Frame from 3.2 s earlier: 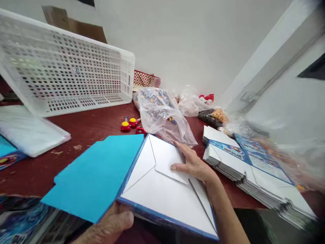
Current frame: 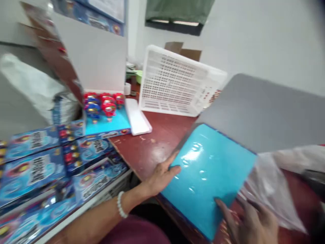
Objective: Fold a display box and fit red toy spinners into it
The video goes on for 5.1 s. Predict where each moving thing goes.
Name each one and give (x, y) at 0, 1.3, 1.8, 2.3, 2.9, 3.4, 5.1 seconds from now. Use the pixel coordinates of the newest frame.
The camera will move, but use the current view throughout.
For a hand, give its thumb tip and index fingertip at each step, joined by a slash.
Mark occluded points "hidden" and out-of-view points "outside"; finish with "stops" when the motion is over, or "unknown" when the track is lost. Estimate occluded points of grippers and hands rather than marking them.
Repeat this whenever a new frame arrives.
blue and white display box: (218, 163) (209, 165) (207, 164) (199, 160) (197, 167) (197, 163) (174, 142)
left hand: (184, 167)/(185, 152) (183, 161)/(180, 154) (186, 159)/(180, 138) (183, 155)/(178, 145) (182, 153)/(178, 141) (183, 154)/(178, 143) (168, 161)/(172, 151)

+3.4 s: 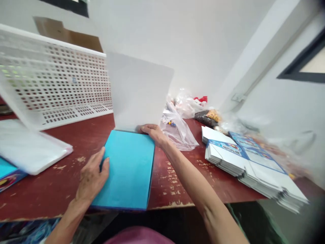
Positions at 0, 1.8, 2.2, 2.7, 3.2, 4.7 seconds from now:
blue and white display box: (129, 152) (105, 146) (121, 147) (117, 146) stops
red toy spinner: hidden (139, 143) (153, 149) (145, 153) (128, 128) (107, 134)
red toy spinner: hidden (162, 142) (162, 142) hidden hidden (160, 155)
left hand: (108, 156)/(104, 147) (106, 170)/(107, 157) (122, 163)/(120, 151) (134, 157)/(135, 151) (121, 163)/(107, 147) (123, 170)/(124, 158)
right hand: (140, 128)/(138, 132) (135, 149)/(136, 140) (150, 155)/(151, 145) (150, 147)/(143, 139) (120, 131)/(124, 120) (158, 159)/(157, 149)

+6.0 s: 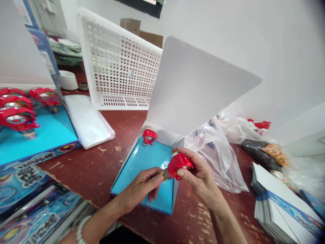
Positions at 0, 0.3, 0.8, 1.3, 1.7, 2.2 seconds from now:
red toy spinner: (178, 166) (170, 144) (159, 139) (163, 139) stops
red toy spinner: (188, 162) (188, 162) (188, 162) (188, 160) (212, 185) (203, 181)
left hand: (163, 173)/(164, 175) (150, 137)/(153, 129) (151, 135)/(153, 126) (157, 139)/(157, 127) (155, 139)/(156, 127) (182, 181)/(181, 179)
right hand: (179, 168)/(180, 149) (165, 147)/(172, 132) (158, 141)/(160, 127) (180, 164)/(183, 154) (214, 180)/(216, 171) (206, 181)/(207, 165)

